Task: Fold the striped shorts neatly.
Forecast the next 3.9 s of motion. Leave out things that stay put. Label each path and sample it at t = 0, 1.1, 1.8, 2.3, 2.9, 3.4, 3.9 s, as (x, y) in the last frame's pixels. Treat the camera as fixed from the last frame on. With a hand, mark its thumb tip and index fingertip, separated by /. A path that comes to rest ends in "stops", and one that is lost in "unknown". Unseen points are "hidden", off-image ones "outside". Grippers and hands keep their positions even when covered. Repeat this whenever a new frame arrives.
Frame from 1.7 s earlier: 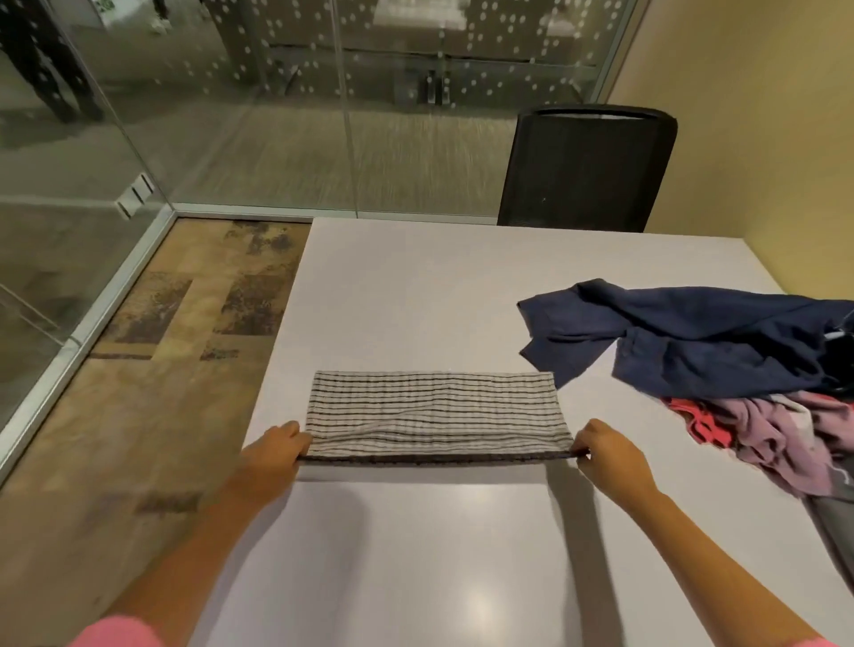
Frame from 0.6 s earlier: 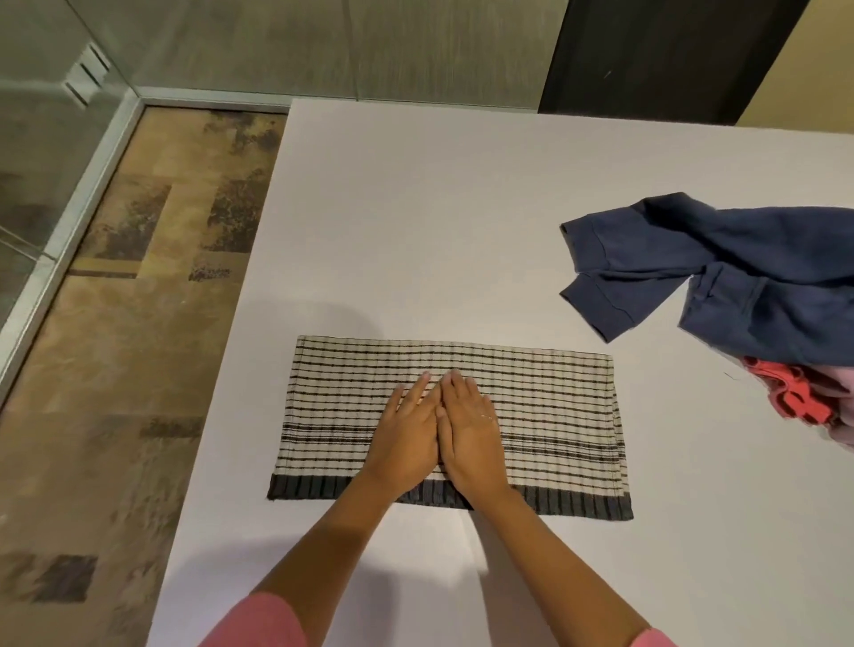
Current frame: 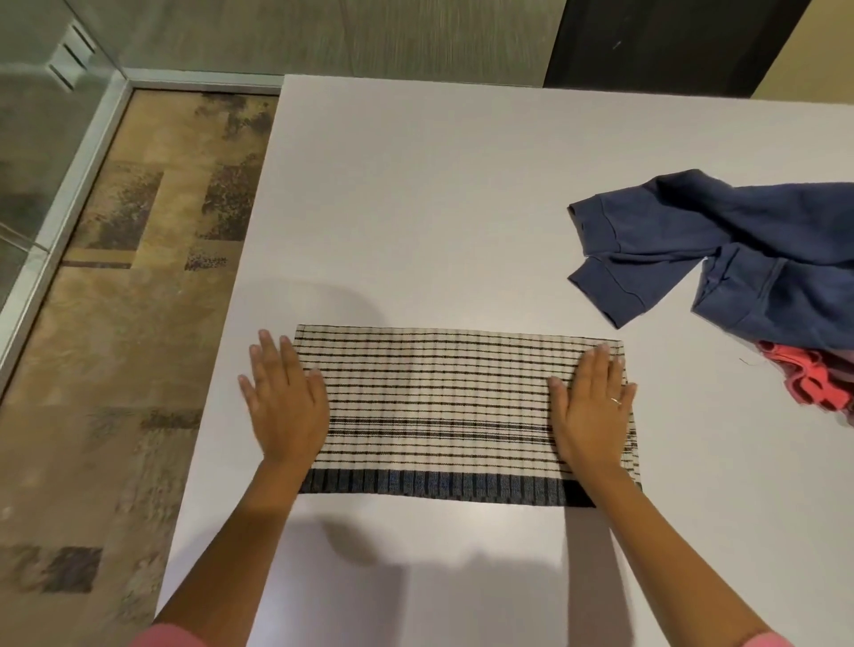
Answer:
black-and-white striped shorts: (456, 415) (457, 416) (459, 371) (460, 383) stops
left hand: (310, 372)/(279, 341) (342, 345)/(326, 329) (289, 316)/(289, 316) (284, 383)/(279, 375) (309, 395)/(305, 370) (449, 394)/(446, 356) (357, 371)/(332, 336)
right hand: (560, 376)/(592, 354) (589, 354)/(597, 343) (646, 331)/(646, 328) (640, 399)/(644, 400) (619, 414)/(633, 392) (457, 385)/(467, 352) (565, 388)/(594, 361)

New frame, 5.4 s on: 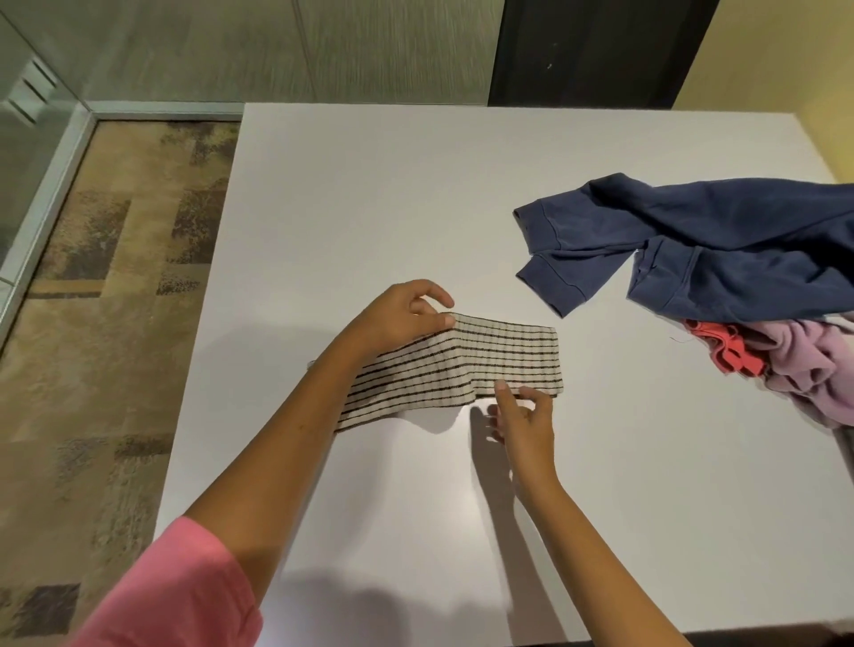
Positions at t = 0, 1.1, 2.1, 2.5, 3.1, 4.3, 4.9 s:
black-and-white striped shorts: (447, 365) (486, 292) (493, 356) (448, 446) (442, 438) (773, 481) (826, 495)
left hand: (456, 319)/(452, 309) (492, 215)/(484, 194) (396, 354)/(390, 328) (372, 414)/(352, 384) (402, 451)/(393, 418) (541, 435)/(524, 399) (555, 421)/(541, 385)
right hand: (501, 385)/(513, 388) (504, 221)/(503, 210) (555, 304)/(571, 317) (517, 414)/(533, 388) (421, 466)/(438, 429) (719, 462)/(764, 462) (758, 479)/(807, 478)

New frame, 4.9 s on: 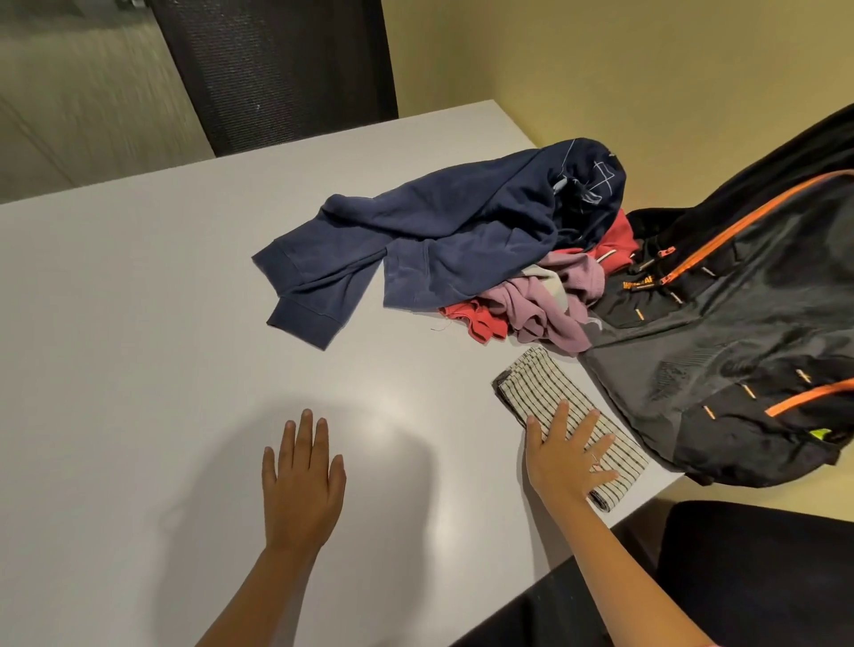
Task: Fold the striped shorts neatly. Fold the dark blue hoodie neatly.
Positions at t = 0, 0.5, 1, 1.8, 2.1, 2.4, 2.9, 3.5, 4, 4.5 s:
black-and-white striped shorts: (570, 422) (543, 419) stops
dark blue hoodie: (454, 229) (454, 229) (446, 220) (346, 279) (345, 285) (314, 288) (257, 374) (195, 425) (185, 431) (191, 440)
left hand: (331, 459)/(317, 426) (284, 433)/(284, 399) (282, 429)/(282, 397) (257, 422)/(232, 388) (230, 497)/(235, 459) (198, 505)/(198, 467) (132, 457)/(75, 410) outside (88, 482)/(104, 419) (69, 487)/(59, 503)
right hand: (529, 428)/(565, 408) (491, 275)/(505, 233) (502, 184)/(510, 165) (343, 345)/(348, 337) (370, 282)/(407, 288) (308, 303)/(329, 271) (177, 566)/(144, 523) (218, 462)/(216, 446) (201, 419)/(160, 397) (205, 419)/(230, 413)

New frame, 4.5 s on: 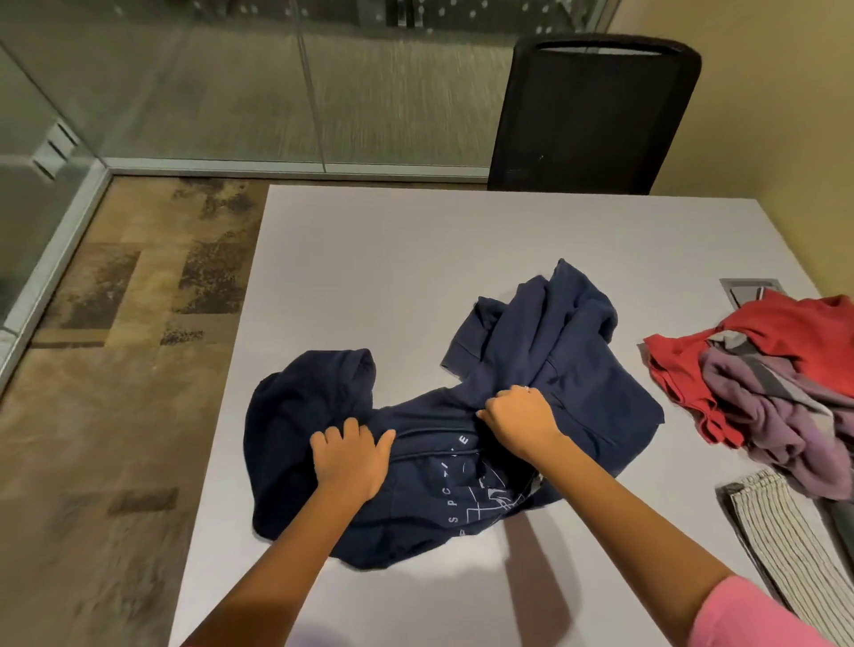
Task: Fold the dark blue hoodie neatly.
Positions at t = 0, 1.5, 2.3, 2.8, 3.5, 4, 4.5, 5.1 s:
dark blue hoodie: (454, 427) (448, 420) (442, 444) (440, 439) (441, 324) (493, 229) (517, 191) (478, 148)
left hand: (384, 430)/(359, 435) (302, 329)/(308, 354) (269, 418)/(276, 431) (243, 366)/(252, 373) (133, 117)/(117, 118) outside unknown
right hand: (482, 418)/(500, 422) (553, 399)/(555, 393) (529, 374)/(503, 373) (625, 313)/(628, 310) (852, 170)/(852, 180) outside outside outside

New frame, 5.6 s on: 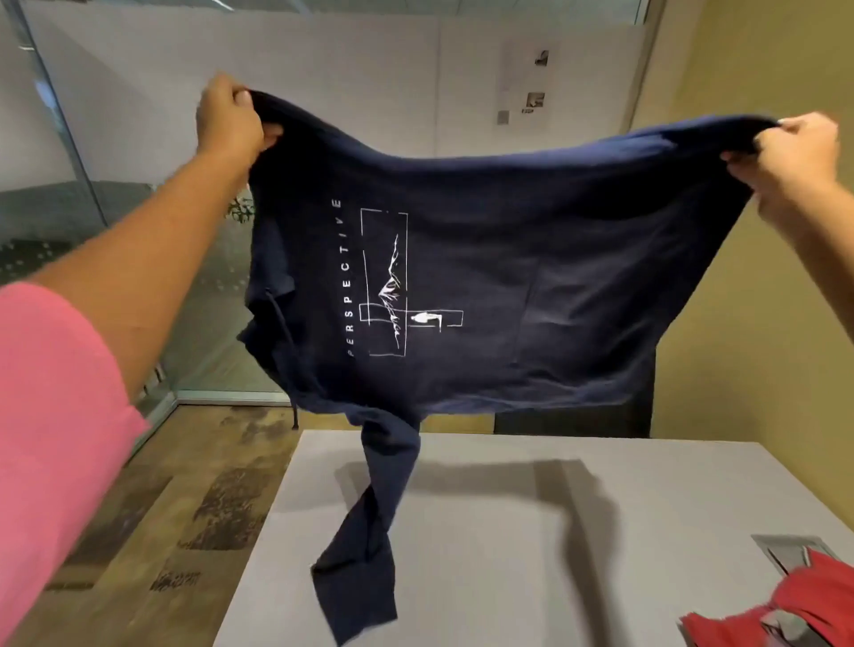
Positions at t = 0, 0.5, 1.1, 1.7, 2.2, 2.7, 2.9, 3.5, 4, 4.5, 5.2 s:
dark blue hoodie: (467, 280) (450, 418) (438, 531) outside outside outside outside outside outside outside outside
left hand: (232, 97)/(251, 101) (242, 384)/(256, 389) (212, 637)/(228, 633) outside outside outside (317, 638)/(316, 610) (327, 630)/(299, 632) outside (322, 563)/(329, 555) (342, 537)/(333, 545)
right hand: (742, 149)/(756, 133) (690, 410)/(687, 411) outside outside outside outside (404, 591)/(416, 578) (391, 606)/(425, 613) outside (424, 586)/(427, 575) (388, 521)/(392, 516)

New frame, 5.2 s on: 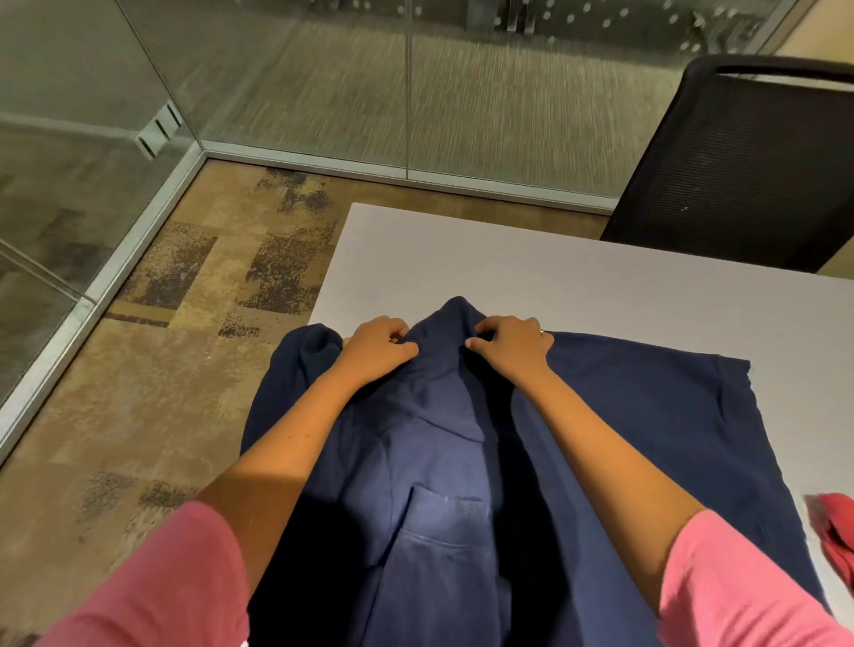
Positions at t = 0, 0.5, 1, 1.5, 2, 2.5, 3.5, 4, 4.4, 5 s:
dark blue hoodie: (514, 487) (521, 539) (528, 550) (532, 556) (522, 549) (525, 556) (531, 484) (546, 483) (548, 468) (538, 459)
left hand: (412, 347)/(402, 355) (406, 501)/(417, 514) (432, 429)/(424, 412) (413, 329)/(443, 314) (401, 381)/(397, 367) (480, 480)/(460, 473) (403, 327)/(373, 298) (397, 299)/(396, 303) (404, 287)/(414, 272) (508, 411)/(487, 368)
right hand: (470, 336)/(474, 329) (474, 414)/(489, 390) (505, 448)/(487, 430) (524, 427)/(515, 419) (531, 421)/(534, 400) (536, 436)/(537, 448) (719, 390)/(736, 368) (738, 364)/(734, 357) (733, 345)/(718, 348) (537, 415)/(536, 387)

